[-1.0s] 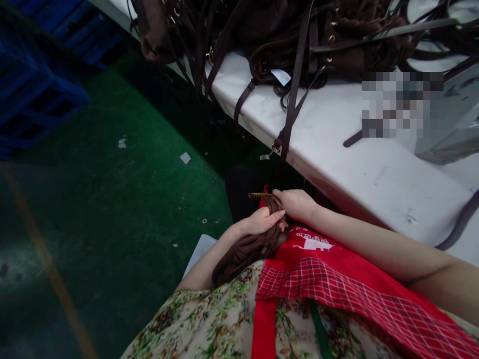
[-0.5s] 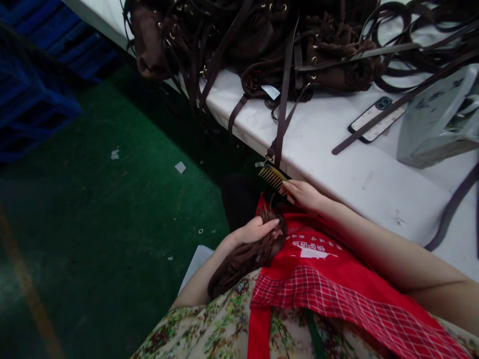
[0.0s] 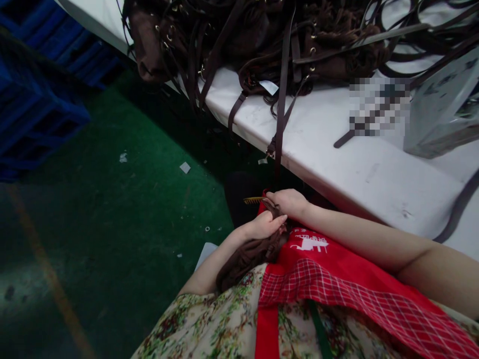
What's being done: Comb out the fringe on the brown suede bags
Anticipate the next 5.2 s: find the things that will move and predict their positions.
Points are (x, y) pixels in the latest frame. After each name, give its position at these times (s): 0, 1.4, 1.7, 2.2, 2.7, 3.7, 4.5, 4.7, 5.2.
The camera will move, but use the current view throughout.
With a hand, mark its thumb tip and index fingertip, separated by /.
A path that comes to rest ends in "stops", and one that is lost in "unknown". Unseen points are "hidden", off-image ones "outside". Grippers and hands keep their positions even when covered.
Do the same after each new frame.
yellow wide-tooth comb: (257, 200) (283, 200) (282, 179) (266, 205) (272, 199) hidden (280, 194) (263, 204) (273, 184)
brown suede fringed bag: (251, 253) (261, 257) (252, 242) (248, 244) (248, 248) (257, 257) (253, 247) (259, 247) (260, 248)
left hand: (286, 218)/(283, 231) (299, 235)/(297, 239) (260, 191)/(281, 211) (242, 188)/(276, 197) (287, 208)/(282, 220) (292, 218)/(287, 229) (220, 203)/(233, 185) (235, 215)/(231, 181) (251, 195)/(248, 188)
right hand: (266, 203)/(271, 203) (285, 196)/(291, 204) (291, 188)/(292, 198) (279, 209)/(278, 207) (280, 201)/(284, 203) (285, 203)/(290, 207) (285, 197)/(289, 200) (274, 204)/(277, 209) (281, 188)/(286, 187)

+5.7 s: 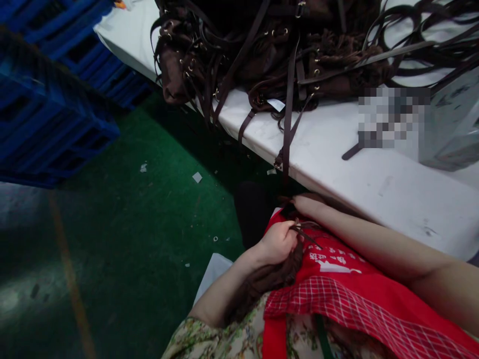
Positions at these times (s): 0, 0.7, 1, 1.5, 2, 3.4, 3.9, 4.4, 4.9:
yellow wide-tooth comb: (287, 202) (269, 223) (285, 212) (282, 207) (263, 216) (279, 192) (268, 203) (264, 203) (268, 198)
brown suede fringed bag: (271, 273) (249, 260) (256, 261) (258, 264) (249, 261) (252, 267) (252, 268) (252, 265) (251, 279)
left hand: (293, 224)/(293, 236) (250, 215)/(250, 199) (276, 255)/(267, 210) (276, 235)/(264, 246) (244, 227)/(251, 242) (264, 217)/(265, 226) (247, 221)/(251, 244) (263, 220)/(260, 239) (261, 228)/(259, 248)
right hand: (283, 202)/(288, 207) (280, 230)/(282, 232) (300, 218)/(296, 219) (296, 212)/(295, 212) (277, 222)/(280, 228) (291, 201)/(292, 200) (276, 205)/(281, 205) (278, 210)/(281, 218) (278, 204)/(280, 213)

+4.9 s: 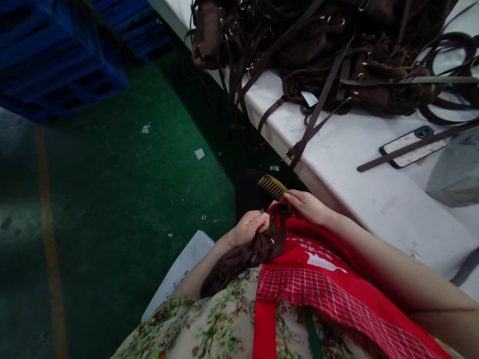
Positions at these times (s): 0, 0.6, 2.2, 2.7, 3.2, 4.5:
yellow wide-tooth comb: (275, 188) (276, 203) (281, 211) (320, 193) (341, 212) (321, 197)
brown suede fringed bag: (247, 256) (249, 260) (256, 305) (238, 268) (245, 226) (266, 217)
left hand: (266, 213)/(259, 231) (272, 220)/(266, 241) (297, 266)/(283, 289) (253, 213)/(260, 231) (178, 163)/(204, 190) (254, 163)/(254, 175)
right hand: (284, 196)/(282, 205) (283, 209)/(286, 213) (295, 215)/(297, 216) (320, 210)/(310, 209) (333, 232)/(319, 220) (307, 215)/(306, 214)

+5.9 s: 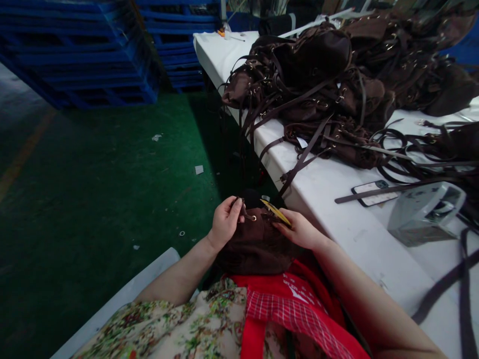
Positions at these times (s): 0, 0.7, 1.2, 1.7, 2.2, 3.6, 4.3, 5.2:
yellow wide-tooth comb: (277, 212) (249, 269) (306, 228) (286, 210) (274, 233) hidden (284, 228) (298, 220)
brown suede fringed bag: (256, 242) (246, 238) (265, 250) (270, 254) (268, 256) (262, 245) (261, 239) (258, 235)
left hand: (241, 200)/(243, 208) (297, 214)/(295, 226) (273, 264)/(283, 258) (281, 244)/(282, 243) (287, 256)/(292, 256) (285, 268)/(277, 269) (287, 243)/(278, 251) (280, 234)/(273, 246)
right hand: (275, 227)/(274, 223) (263, 268)/(261, 267) (304, 237)/(304, 240) (288, 218)/(291, 218) (282, 242)/(282, 248) unknown

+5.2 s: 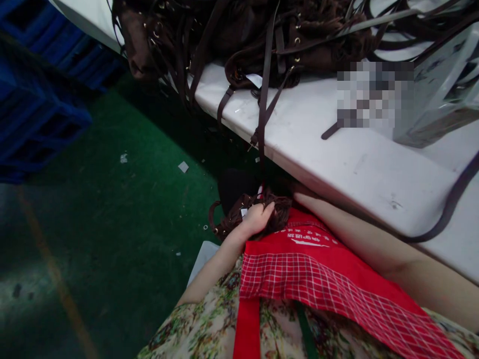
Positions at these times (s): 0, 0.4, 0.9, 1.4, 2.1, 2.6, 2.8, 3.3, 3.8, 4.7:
yellow wide-tooth comb: (287, 184) (292, 177) (271, 220) (276, 215) (277, 184) (309, 164) (300, 177) (273, 180) (272, 176) (270, 207)
brown suede fringed bag: (254, 216) (261, 218) (258, 222) (250, 224) (249, 228) (255, 217) (251, 213) (247, 223) (243, 220) (242, 239)
left hand: (275, 205)/(274, 218) (261, 202)/(264, 207) (252, 201)/(251, 209) (259, 220)/(272, 205) (294, 221)/(296, 210) (271, 195)/(276, 191) (263, 190)/(268, 188) (272, 191)/(273, 182) (246, 176)/(268, 193) (272, 221)/(278, 228)

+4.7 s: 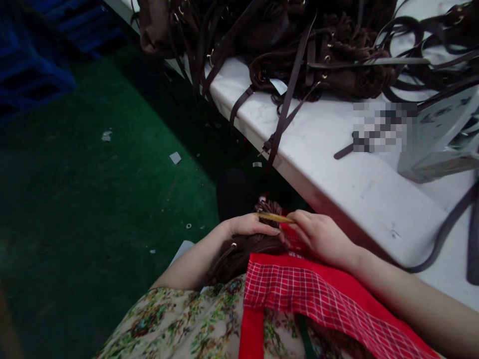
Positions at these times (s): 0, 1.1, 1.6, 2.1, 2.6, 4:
yellow wide-tooth comb: (276, 217) hidden (273, 213) (268, 207) hidden (292, 191)
brown suede fringed bag: (245, 249) (253, 242) (252, 243) (248, 248) (250, 249) (238, 249)
left hand: (281, 234)/(285, 242) (283, 231)/(284, 242) (285, 230)/(282, 241) (279, 229)/(276, 243) (281, 239)/(278, 246) (260, 216)/(258, 225)
right hand: (292, 223)/(294, 226) (291, 204)/(291, 210) (284, 222)/(285, 228) (278, 213)/(279, 216) unknown

